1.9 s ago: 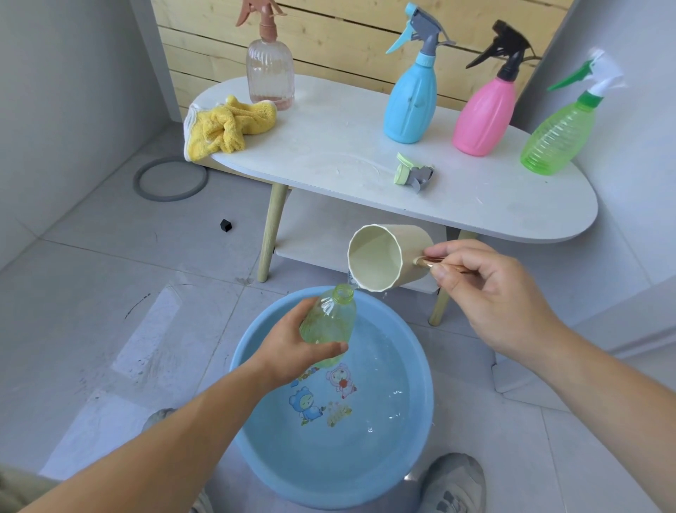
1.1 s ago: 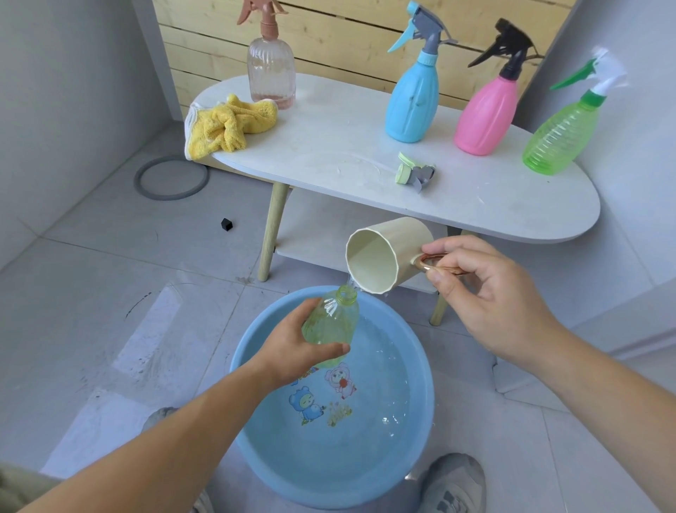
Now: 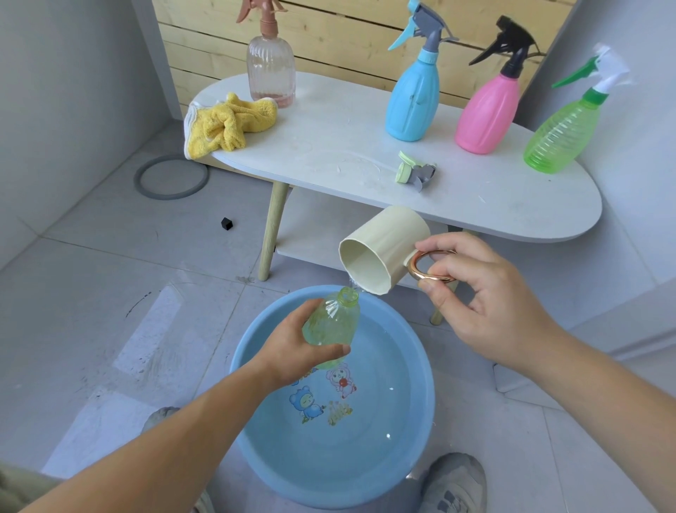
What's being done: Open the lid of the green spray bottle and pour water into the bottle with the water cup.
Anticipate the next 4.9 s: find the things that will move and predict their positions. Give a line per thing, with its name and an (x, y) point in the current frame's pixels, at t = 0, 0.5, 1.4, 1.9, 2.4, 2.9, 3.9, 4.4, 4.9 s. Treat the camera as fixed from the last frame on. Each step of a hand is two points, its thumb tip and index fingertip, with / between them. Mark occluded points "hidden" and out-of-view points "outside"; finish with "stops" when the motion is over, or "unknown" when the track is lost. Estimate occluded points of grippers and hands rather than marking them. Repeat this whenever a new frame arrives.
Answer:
translucent yellow-green bottle body: (333, 322) (333, 322) (316, 330) (318, 332) (316, 330) (313, 328) (325, 322) stops
cream mug with gold handle: (384, 249) (374, 251) (363, 347) (363, 342) (357, 347) (367, 316) (371, 263) stops
left hand: (348, 346)/(329, 301) (347, 345)/(325, 300) (334, 349)/(316, 313) (335, 351)/(324, 315) (334, 349)/(321, 313) (331, 348)/(318, 311) (342, 344)/(324, 299) stops
right hand: (424, 279)/(424, 292) (413, 291)/(420, 297) (374, 345)/(378, 363) (373, 356)/(390, 370) (369, 352)/(385, 367) (397, 321)/(402, 337) (421, 273)/(413, 287) stops

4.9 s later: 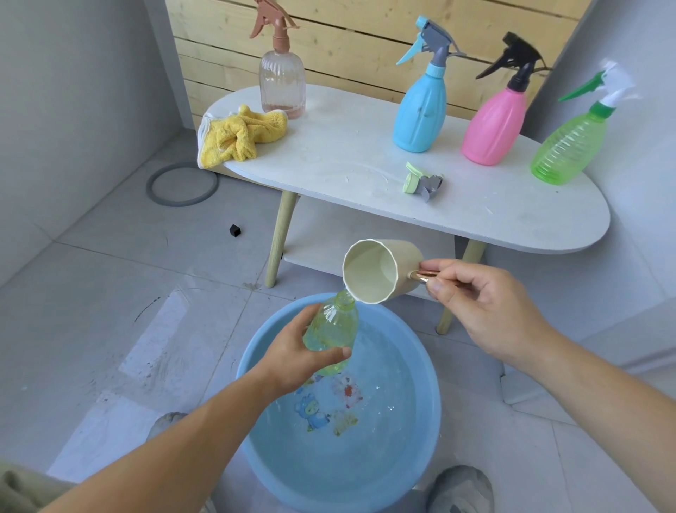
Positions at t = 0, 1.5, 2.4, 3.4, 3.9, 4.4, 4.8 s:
translucent yellow-green bottle body: (332, 330) (331, 332) (332, 333) (334, 334) (338, 333) (362, 322) (382, 314)
cream mug with gold handle: (382, 270) (383, 265) (381, 262) (379, 257) (399, 254) (509, 196) (541, 197)
left hand: (350, 351)/(334, 308) (350, 353)/(332, 308) (351, 353)/(331, 308) (351, 356)/(329, 311) (356, 353)/(336, 309) (376, 344)/(365, 298) (394, 339)/(389, 295)
right hand: (429, 284)/(423, 295) (425, 284)/(420, 293) (422, 286)/(419, 294) (418, 294)/(423, 301) (440, 272)/(442, 284) (565, 183)/(558, 203) (590, 190)/(585, 205)

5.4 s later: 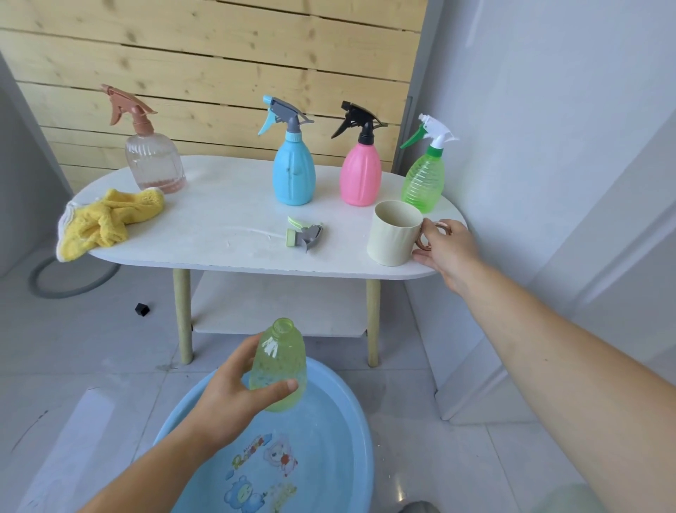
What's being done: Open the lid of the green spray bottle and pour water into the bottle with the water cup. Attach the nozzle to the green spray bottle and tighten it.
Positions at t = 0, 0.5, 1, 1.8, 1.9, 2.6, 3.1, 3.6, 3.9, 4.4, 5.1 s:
translucent yellow-green bottle body: (279, 363) (271, 363) (245, 341) (198, 223) (199, 216) (226, 197) (234, 196) (235, 195) (237, 195) (242, 196) (250, 195)
cream mug with gold handle: (394, 233) (371, 229) stops
gray and pale green spray nozzle: (304, 235) (304, 235) (304, 231) (298, 187) (302, 183) (358, 90) (339, 66) (271, 90) (241, 101) (236, 116) (248, 127)
left hand: (294, 384)/(283, 340) (289, 384)/(278, 338) (262, 359)/(250, 314) (216, 236)/(203, 206) (217, 227)/(205, 197) (241, 199)/(228, 181) (249, 198)/(233, 178) (252, 198)/(234, 175) (254, 199)/(234, 176) (258, 200)/(241, 176) (266, 197)/(253, 174)
right hand: (424, 220)/(432, 222) (435, 191)/(455, 188) (284, 232)/(296, 222) (276, 177)/(281, 174) (281, 178)/(285, 172) (330, 108)/(337, 80) (311, 98)/(314, 60) (256, 102)/(249, 71) (231, 113)/(228, 72) (232, 127)/(222, 94) (244, 137)/(225, 110)

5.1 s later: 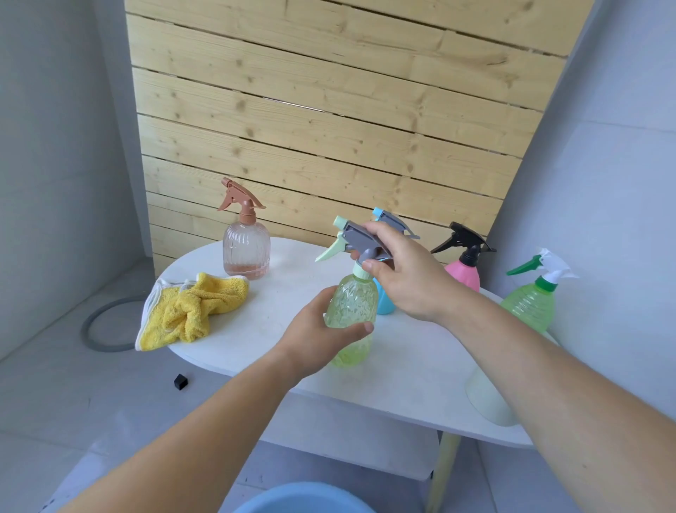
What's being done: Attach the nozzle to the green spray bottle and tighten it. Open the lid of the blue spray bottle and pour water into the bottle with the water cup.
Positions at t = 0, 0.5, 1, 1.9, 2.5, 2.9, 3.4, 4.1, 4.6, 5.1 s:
translucent yellow-green bottle body: (352, 315) (351, 317) (352, 317) (352, 316) (353, 318) (350, 315) (311, 264) (315, 255) stops
gray and pale green spray nozzle: (359, 241) (357, 241) (358, 242) (359, 242) (362, 244) (360, 239) (319, 198) stops
blue bottle body: (383, 301) (383, 301) (383, 301) (383, 301) (383, 301) (383, 301) (383, 301) (383, 301) (383, 301) (397, 271)
left hand: (373, 324)/(354, 290) (366, 326)/(354, 290) (368, 326)/(354, 291) (372, 328)/(351, 290) (375, 335)/(348, 291) (349, 345)/(346, 300) (319, 287)/(305, 250) (321, 272)/(303, 241) (363, 284)/(351, 269) (382, 299)/(371, 251)
right hand: (365, 261)/(351, 231) (350, 268)/(352, 227) (350, 273)/(355, 245) (358, 274)/(360, 262) (358, 281)/(363, 260) (402, 306)/(375, 305) (350, 255)/(330, 256) (350, 244)/(335, 247) (408, 259)/(414, 256) (388, 253)/(397, 248)

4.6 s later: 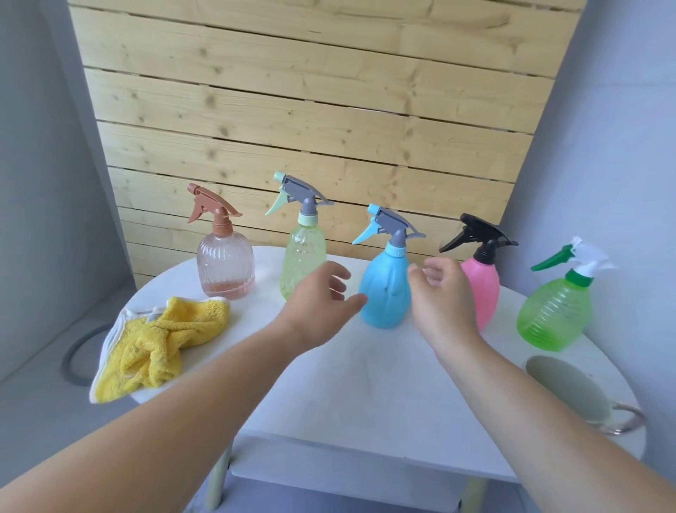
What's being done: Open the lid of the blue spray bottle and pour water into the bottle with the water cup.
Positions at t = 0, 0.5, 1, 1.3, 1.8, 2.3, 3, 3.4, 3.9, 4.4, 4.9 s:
cream mug with gold handle: (568, 391) (568, 391) (568, 391) (568, 391) (568, 391) (568, 391) (568, 391) (568, 391) (568, 391) (568, 391) (556, 410)
blue bottle body: (386, 288) (383, 290) (404, 383) (413, 473) outside outside (374, 503) (278, 464) (315, 509) (341, 492) outside
gray and blue spray nozzle: (390, 225) (401, 222) (462, 296) (501, 368) (512, 412) (522, 403) (510, 372) (530, 327) (418, 373) (412, 379) (409, 375)
left hand: (363, 296)/(348, 278) (387, 312)/(369, 255) (418, 437)/(381, 314) outside/(394, 400) outside outside (326, 467)/outside (242, 450)/(268, 475) (278, 504)/(306, 500) (303, 486)/(329, 478) outside
right hand: (414, 263)/(421, 257) (390, 257)/(400, 251) (426, 325)/(440, 311) (462, 405)/(458, 388) (483, 455)/(472, 447) (497, 438)/(490, 432) (486, 415)/(485, 395) (502, 341)/(508, 339) (409, 384)/(417, 398) (431, 372)/(444, 396) (639, 392)/(608, 409)

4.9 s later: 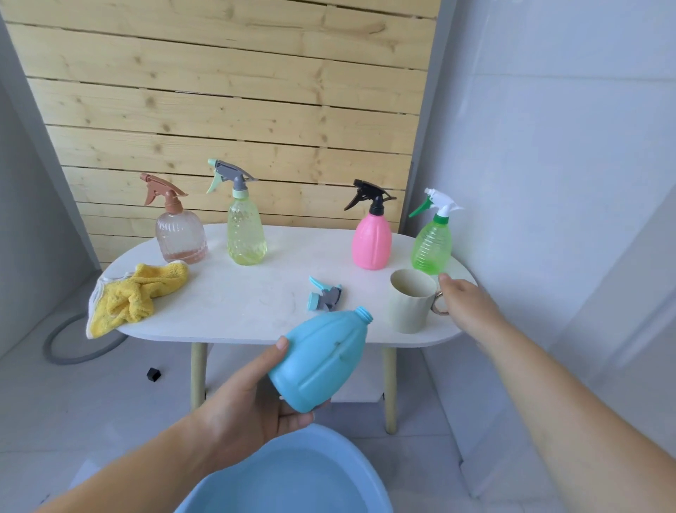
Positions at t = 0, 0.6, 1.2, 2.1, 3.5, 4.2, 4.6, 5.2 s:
cream mug with gold handle: (411, 300) (378, 315) (281, 419) (299, 495) (268, 465) (257, 468) (254, 468) (256, 461)
blue bottle body: (320, 358) (313, 407) (265, 507) outside outside outside stops
left hand: (295, 342)/(323, 351) (312, 442)/(327, 396) outside/(277, 471) outside outside/(228, 506) outside/(235, 497) stops
right hand: (443, 276)/(438, 293) (394, 326)/(403, 342) (312, 434)/(318, 456) (320, 506)/outside (311, 455)/(309, 476) (304, 457)/(302, 474) (302, 456)/(297, 471) (301, 452)/(300, 466)

